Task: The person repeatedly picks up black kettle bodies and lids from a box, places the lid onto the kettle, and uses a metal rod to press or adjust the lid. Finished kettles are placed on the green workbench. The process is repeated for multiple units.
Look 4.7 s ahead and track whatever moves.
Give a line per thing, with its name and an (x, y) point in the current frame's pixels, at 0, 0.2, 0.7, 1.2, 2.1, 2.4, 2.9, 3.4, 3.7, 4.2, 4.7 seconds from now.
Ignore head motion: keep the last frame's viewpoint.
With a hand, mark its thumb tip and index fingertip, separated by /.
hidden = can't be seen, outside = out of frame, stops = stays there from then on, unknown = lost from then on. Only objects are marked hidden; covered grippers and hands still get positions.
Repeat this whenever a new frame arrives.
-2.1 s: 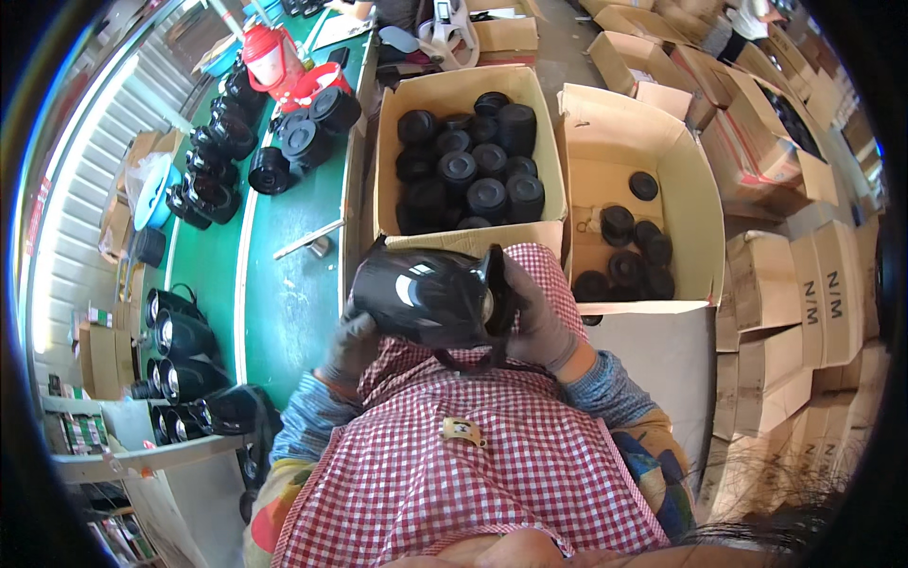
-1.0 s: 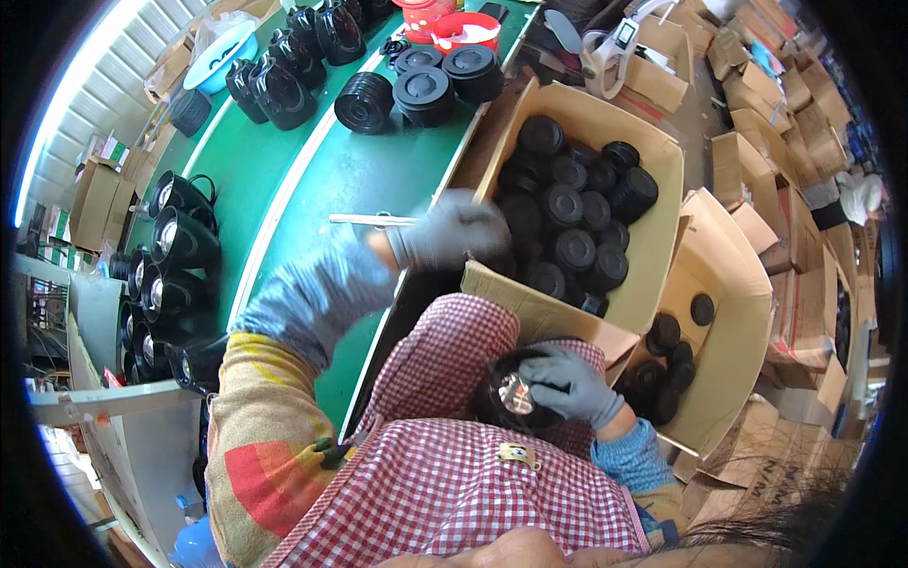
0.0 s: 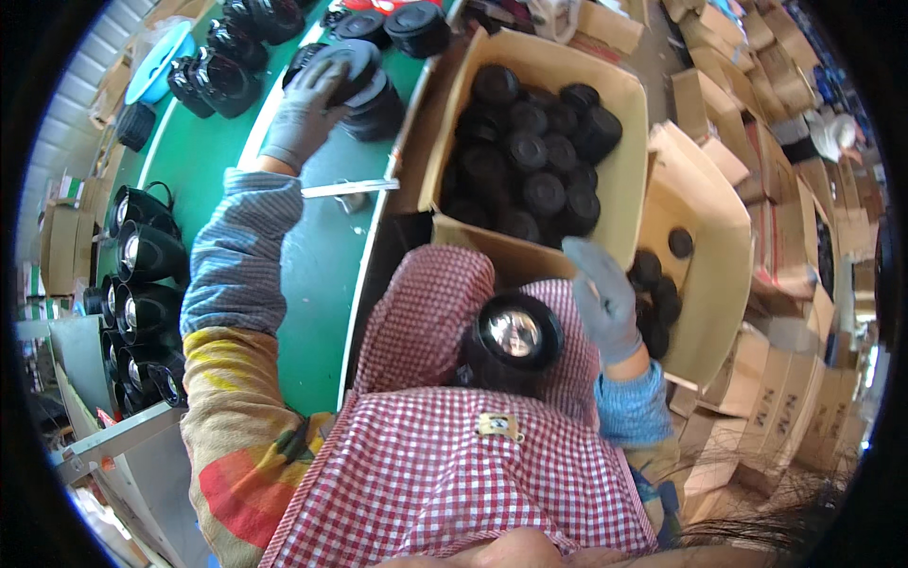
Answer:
round black lid: (345, 70) (423, 136) (538, 340) (531, 348) (534, 349) (524, 339) (526, 340) (537, 329) (531, 330) (522, 331) (513, 333)
metal T-handle rod tool: (350, 190) (350, 190) (350, 190) (350, 190) (350, 190) (350, 190) (350, 190) (350, 190) (350, 190) (350, 190) (369, 193)
left hand: (345, 107)/(343, 64) (395, 180)/(412, 130) (517, 298)/(535, 308) (521, 332)/(527, 328) (529, 375)/(541, 288) (518, 336)/(515, 261) (521, 347)/(526, 269) (538, 298)/(543, 287) (552, 317)/(559, 306) (550, 312)/(549, 298) (344, 214)/(340, 205)
right hand: (575, 282)/(570, 253) (597, 275)/(595, 232) (568, 330)/(541, 321) (550, 344)/(535, 338) (538, 346)/(533, 312) (529, 370)/(523, 331) (538, 378)/(533, 325) (482, 406)/(459, 330) (500, 389)/(470, 338) (490, 390)/(459, 348) (552, 296)/(560, 232)

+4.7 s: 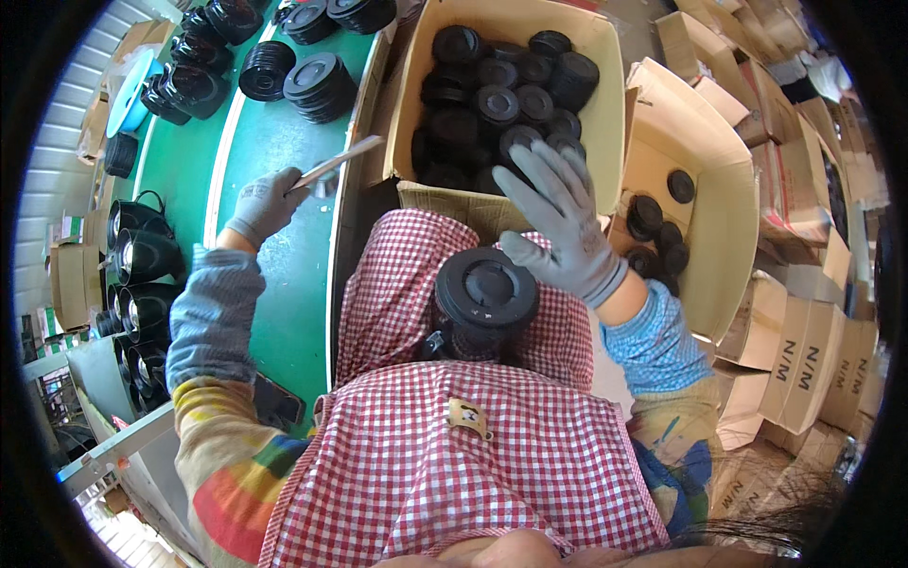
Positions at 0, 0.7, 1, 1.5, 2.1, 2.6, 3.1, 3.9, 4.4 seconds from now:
black kettle body: (480, 318) (480, 318) (480, 318) (480, 318) (480, 318) (480, 318) (459, 290) (160, 139) (169, 120)
round black lid: (485, 287) (485, 287) (485, 287) (485, 287) (485, 287) (485, 287) (462, 252) hidden hidden
metal T-handle rod tool: (325, 169) (499, 265) (496, 275) (478, 259) (487, 244) (505, 261) (527, 151) (296, 188) (302, 182)
left hand: (305, 194)/(302, 186) (465, 267)/(472, 249) (470, 277)/(469, 264) (498, 207)/(499, 205) (570, 343)/(561, 323) (460, 326)/(449, 326) (417, 345)/(434, 335) (166, 149)/(160, 153) (135, 184)/(120, 186)
right hand: (501, 242)/(501, 171) (522, 283)/(503, 241) (524, 296)/(500, 256) (495, 292)/(454, 233) (489, 212)/(452, 240) (512, 273)/(527, 254) (546, 176)/(543, 177) (345, 187)/(343, 161) (514, 219)/(512, 211)

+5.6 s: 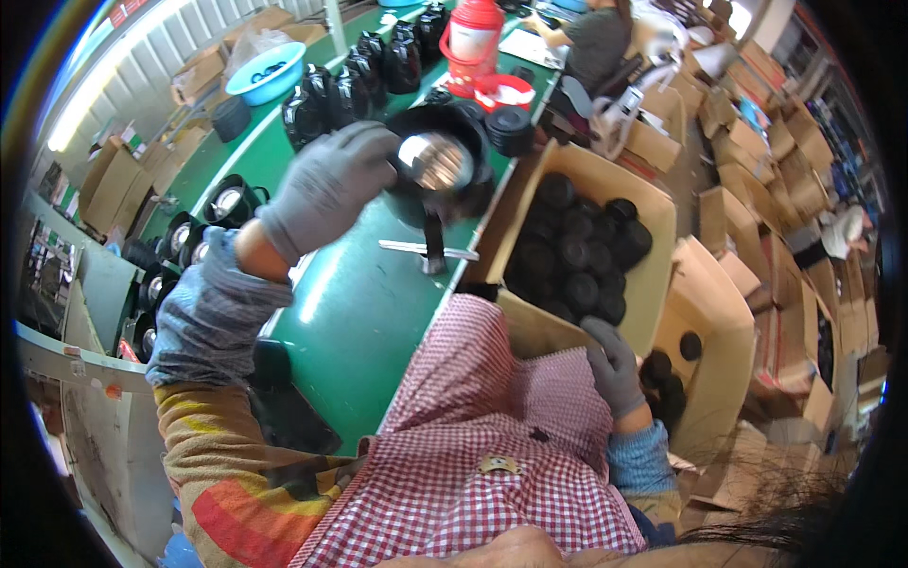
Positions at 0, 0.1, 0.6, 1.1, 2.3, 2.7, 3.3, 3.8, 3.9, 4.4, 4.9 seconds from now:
black kettle body: (437, 170) (512, 265) (547, 409) (547, 397) (561, 413) stops
round black lid: (467, 171) (467, 171) (467, 171) (469, 169) (577, 393) (572, 395) (578, 395) (581, 388) (581, 383) (579, 392) (573, 387)
left hand: (375, 187)/(382, 178) (442, 258)/(450, 254) (512, 374)/(533, 377) (478, 216)/(471, 185) (572, 371)/(579, 381) (564, 384)/(571, 381) (564, 409)/(572, 393) (576, 394)/(580, 380) (583, 385)/(583, 376) (567, 394)/(572, 387) (563, 350)/(573, 355)
right hand: (591, 348)/(590, 327) (598, 343)/(601, 312) (589, 385)/(587, 364) (554, 408)/(554, 378) (588, 400)/(581, 397) (582, 394)/(574, 393) (585, 388)/(575, 362) (570, 405)/(579, 367) (576, 399)/(580, 365) (571, 415)/(570, 374) (575, 402)/(587, 358)

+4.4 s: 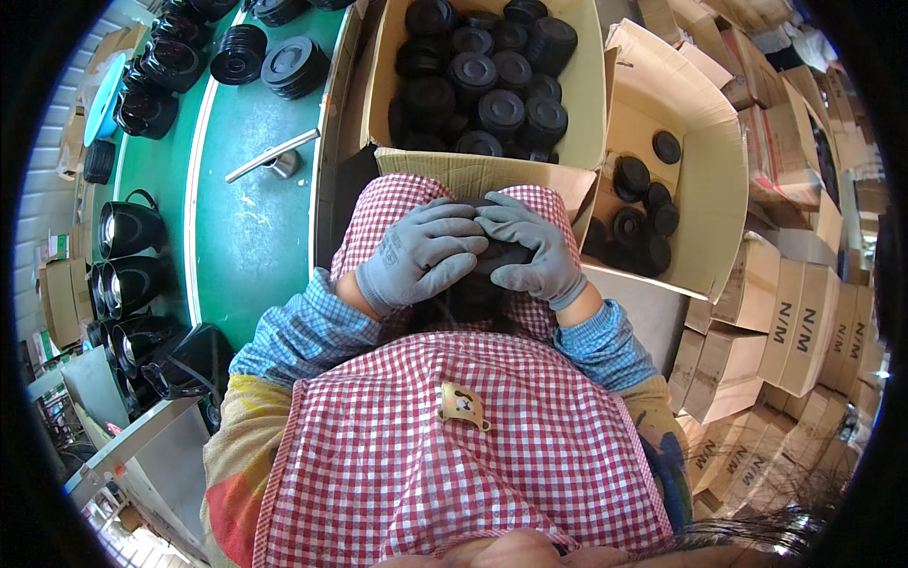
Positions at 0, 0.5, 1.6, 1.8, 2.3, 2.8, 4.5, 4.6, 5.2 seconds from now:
round black lid: (490, 251) (474, 250) (484, 242) (486, 241) hidden hidden (465, 235) stops
metal T-handle rod tool: (277, 156) (277, 156) (277, 156) (277, 156) (277, 156) (277, 156) (479, 223) (474, 223) (466, 189)
left hand: (470, 260)/(480, 245) (442, 202)/(470, 200) (511, 194)/(506, 189) (510, 210)/(514, 201) (527, 200)/(519, 195) (532, 208)/(528, 197) (456, 226)/(446, 216) (454, 217)/(446, 210) (557, 315)/(577, 274)
right hand: (493, 283)/(481, 225) (481, 270)/(486, 201) (444, 313)/(402, 256) (488, 297)/(445, 250) (428, 319)/(393, 258) (420, 314)/(376, 264) (519, 260)/(478, 193) (519, 277)/(471, 201) (594, 155)/(470, 144)

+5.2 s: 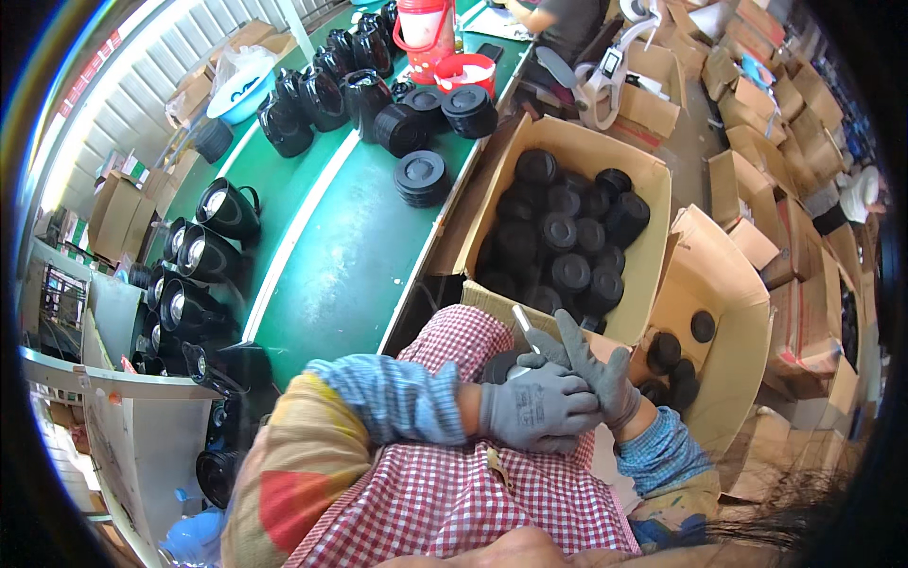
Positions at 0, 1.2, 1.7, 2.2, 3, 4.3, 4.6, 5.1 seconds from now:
black kettle body: (508, 376) (508, 376) (508, 376) (506, 384) (308, 134) (312, 117) stops
black kettle body: (228, 212) (228, 212) (228, 212) (228, 212) (228, 212) (293, 148) (478, 350) (514, 406)
metal T-handle rod tool: (539, 348) (536, 360) (539, 360) (599, 286) (379, 243) (388, 245) stops
left hand: (570, 452)/(594, 425) (524, 369)/(535, 356) (507, 352)/(525, 341) (440, 413)/(458, 410) (310, 138)/(311, 143) (291, 192)/(286, 173) (426, 342)/(436, 333) (481, 368)/(505, 373)
right hand: (631, 345)/(549, 314) (546, 380)/(561, 360) (550, 380)/(566, 376) (608, 311)/(602, 315) (428, 268)/(431, 245) (553, 340)/(553, 322) (556, 353)/(564, 305) (555, 419)/(566, 387)

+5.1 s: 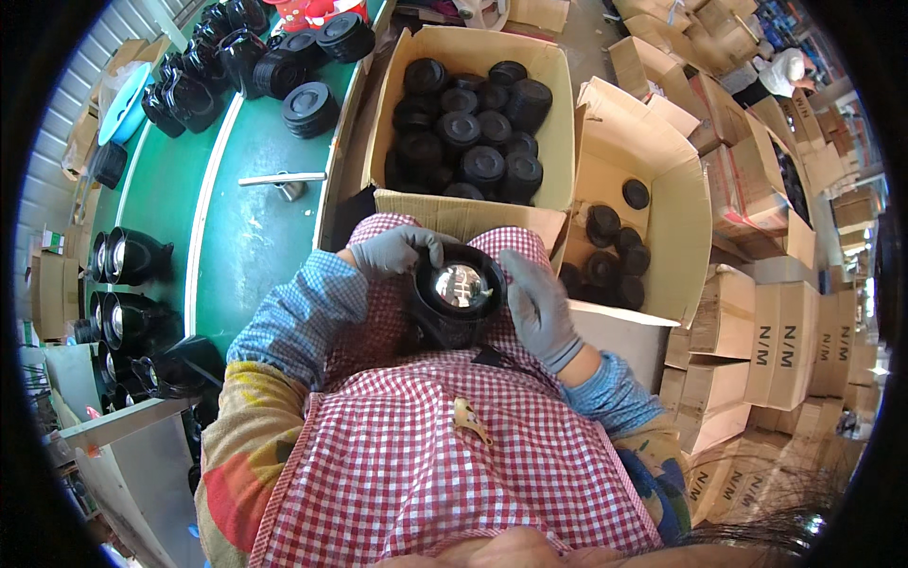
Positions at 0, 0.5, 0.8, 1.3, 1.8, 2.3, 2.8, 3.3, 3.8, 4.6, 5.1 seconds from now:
black kettle body: (457, 298) (457, 288) (454, 271) (453, 297) stops
round black lid: (306, 104) (306, 104) (306, 106) (461, 218) (467, 276) (462, 274) (453, 264) (460, 265) (466, 270) (458, 258) (460, 261)
left hand: (411, 271)/(436, 268) (317, 132)/(296, 106) (302, 132)/(297, 110) (419, 222)/(447, 214) (445, 249)/(470, 258) (442, 259)/(465, 261) (453, 267)/(443, 194) (451, 263)/(437, 199) (453, 240)/(455, 224) (489, 250)/(513, 238) (262, 206)/(259, 190)
right hand: (501, 292)/(501, 256) (462, 296)/(466, 266) (461, 248)/(462, 217) (510, 204)/(468, 216) (486, 276)/(482, 277) (477, 272)/(474, 270) (474, 286)/(461, 246) (471, 305)/(461, 255) (469, 321)/(449, 242) (454, 319)/(418, 283) (493, 213)/(490, 174)

